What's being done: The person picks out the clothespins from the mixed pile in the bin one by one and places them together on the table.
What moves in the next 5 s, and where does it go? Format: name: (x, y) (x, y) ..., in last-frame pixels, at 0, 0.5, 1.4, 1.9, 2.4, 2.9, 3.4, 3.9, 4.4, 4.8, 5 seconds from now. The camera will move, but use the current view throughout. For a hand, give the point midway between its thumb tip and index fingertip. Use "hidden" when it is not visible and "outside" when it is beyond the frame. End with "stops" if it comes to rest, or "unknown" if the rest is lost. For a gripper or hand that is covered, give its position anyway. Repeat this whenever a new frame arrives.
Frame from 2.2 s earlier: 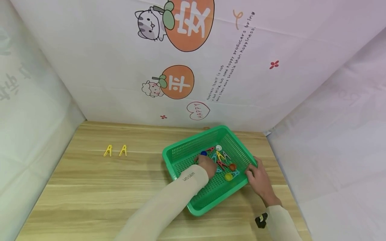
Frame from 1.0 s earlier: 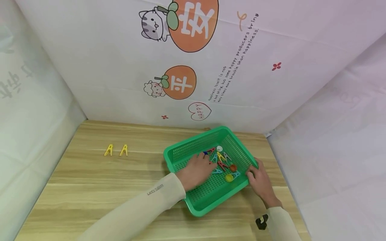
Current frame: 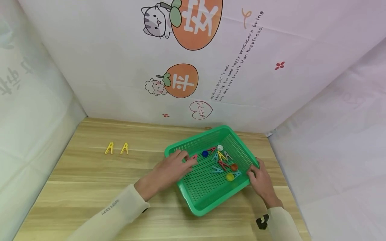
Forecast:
red clothespin: (194, 157) (175, 151) (143, 144) (140, 144) stops
left hand: (197, 167) (180, 159) (149, 151) (146, 151) (149, 151) (146, 154) (145, 153) (145, 154) (145, 155) (147, 155) (148, 154)

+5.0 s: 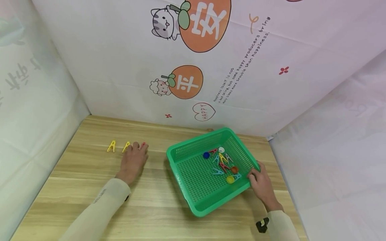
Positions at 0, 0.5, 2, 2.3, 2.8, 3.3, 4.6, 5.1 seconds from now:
left hand: (150, 153) (151, 148) (191, 145) (201, 146) (216, 152) (221, 155) (222, 167) (222, 169)

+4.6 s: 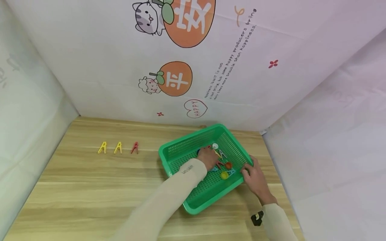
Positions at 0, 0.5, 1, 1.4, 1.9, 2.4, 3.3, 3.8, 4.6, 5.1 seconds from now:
light blue clothespin: (215, 169) hidden hidden hidden (221, 167) (219, 166) (209, 165) (201, 161) (173, 157) (152, 155)
left hand: (216, 164) (216, 166) (216, 167) (214, 168) (217, 166) (218, 165) (210, 164) (200, 163) (175, 161) (154, 160)

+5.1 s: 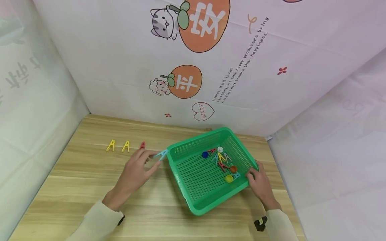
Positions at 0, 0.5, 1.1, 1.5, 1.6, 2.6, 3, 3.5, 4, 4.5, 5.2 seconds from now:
light blue clothespin: (162, 154) (125, 154) (105, 158) (104, 160) stops
left hand: (162, 159) (127, 161) (109, 163) (107, 165) (107, 165) (108, 167) (108, 167) (108, 168) (107, 167) (117, 162) (156, 158)

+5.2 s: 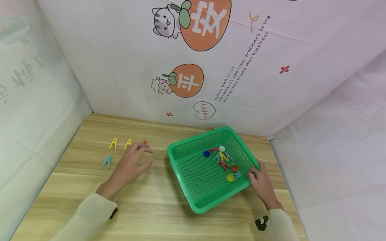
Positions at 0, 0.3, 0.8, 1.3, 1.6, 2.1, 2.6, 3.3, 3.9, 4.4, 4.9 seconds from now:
left hand: (157, 156) (175, 155) (200, 152) (215, 149) (218, 150) (224, 150) (228, 153) (230, 160) (230, 166) (227, 170) (226, 172)

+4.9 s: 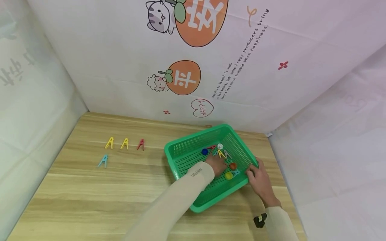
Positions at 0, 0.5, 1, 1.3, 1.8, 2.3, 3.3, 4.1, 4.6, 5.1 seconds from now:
red clothespin: hidden hidden hidden hidden hidden hidden hidden (203, 165) (178, 159) (151, 159)
left hand: (224, 171) (218, 173) (215, 172) (219, 169) (217, 172) (223, 168) (228, 165) (206, 167) (182, 162) (155, 162)

